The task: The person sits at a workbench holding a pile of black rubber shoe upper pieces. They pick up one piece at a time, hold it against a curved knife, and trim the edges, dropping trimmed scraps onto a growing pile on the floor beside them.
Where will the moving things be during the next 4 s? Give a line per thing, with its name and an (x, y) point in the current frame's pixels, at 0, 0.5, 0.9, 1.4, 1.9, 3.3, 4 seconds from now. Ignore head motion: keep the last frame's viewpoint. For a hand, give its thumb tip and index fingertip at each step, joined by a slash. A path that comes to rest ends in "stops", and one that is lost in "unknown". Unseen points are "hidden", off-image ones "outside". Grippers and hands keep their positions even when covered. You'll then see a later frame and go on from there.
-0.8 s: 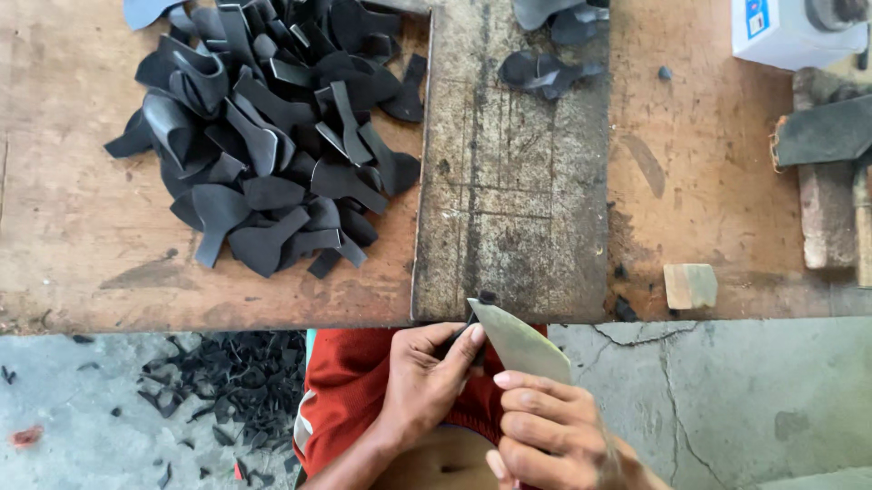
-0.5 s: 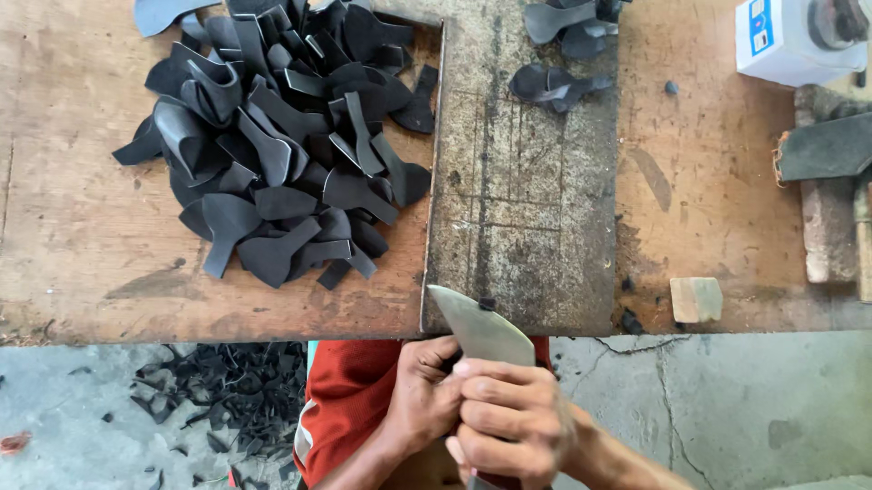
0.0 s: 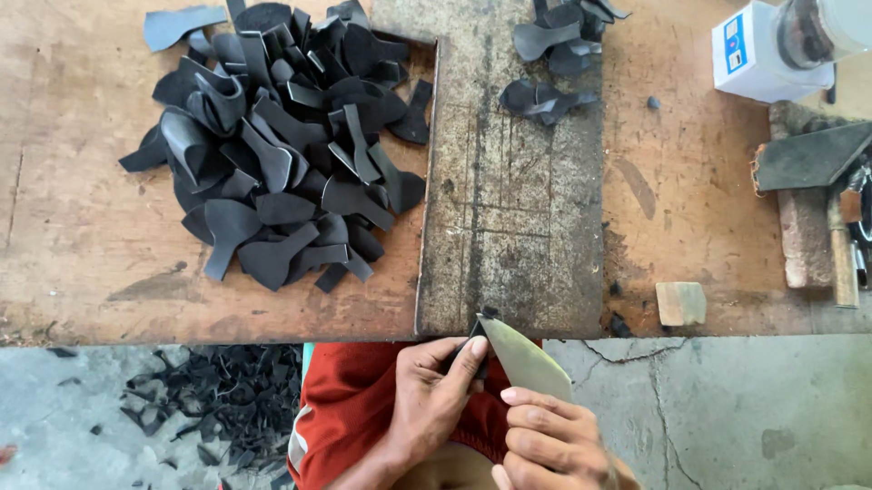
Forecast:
curved steel knife: (537, 373) (520, 289) (537, 388) (529, 372) (506, 360) (479, 350) (487, 360)
black rubber shoe piece: (469, 343) (485, 336) (470, 351) (463, 351) (456, 365) hidden hidden
left hand: (479, 345)/(489, 365) (481, 365)/(488, 376) (483, 351)/(494, 357) (479, 345)/(487, 350) (479, 352)/(487, 357) (475, 390)/(478, 379) (476, 380)/(482, 367)
right hand: (485, 453)/(510, 457) (474, 376)/(494, 370) (504, 478)/(536, 479) (487, 463)/(513, 465) (469, 446)/(488, 448) (447, 458)/(451, 442) (450, 461)/(481, 454)

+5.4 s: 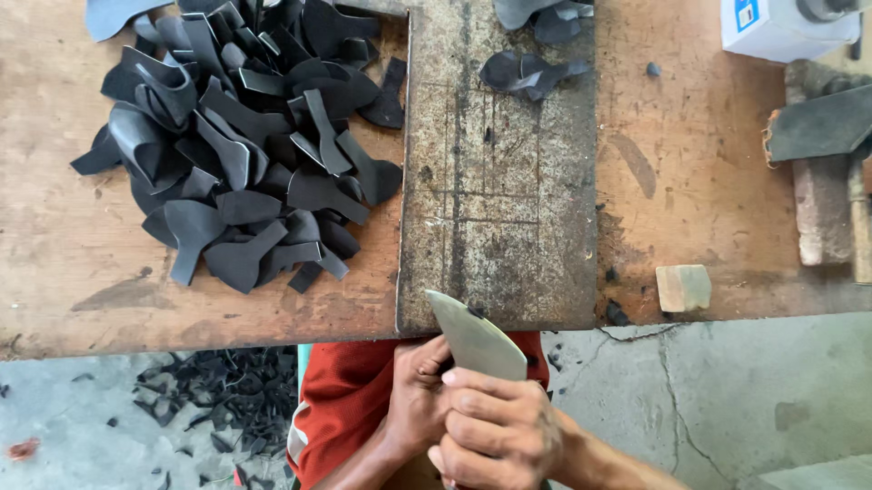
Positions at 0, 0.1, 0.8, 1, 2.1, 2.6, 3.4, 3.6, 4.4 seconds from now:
curved steel knife: (489, 353) (477, 344) (512, 363) (502, 355) (565, 337) (536, 362) (523, 371) (520, 369) (482, 344)
black rubber shoe piece: (447, 362) (448, 361) (452, 355) (451, 358) (452, 350) (433, 331) (442, 323) (446, 321) (431, 330)
left hand: (475, 369)/(476, 363) (469, 370)/(472, 365) (477, 340)/(488, 341) (481, 352)/(487, 352) (458, 348)/(452, 353) (438, 338)/(445, 339) (464, 321)/(485, 342) (464, 324)/(476, 350) (466, 342)/(478, 343)
right hand: (433, 466)/(442, 446) (426, 464)/(427, 437) (458, 457)/(488, 454) (446, 451)/(475, 445) (525, 405)/(536, 409) (494, 469)/(526, 460) (475, 473)/(508, 460) (478, 470)/(510, 464) (456, 444)/(479, 442)

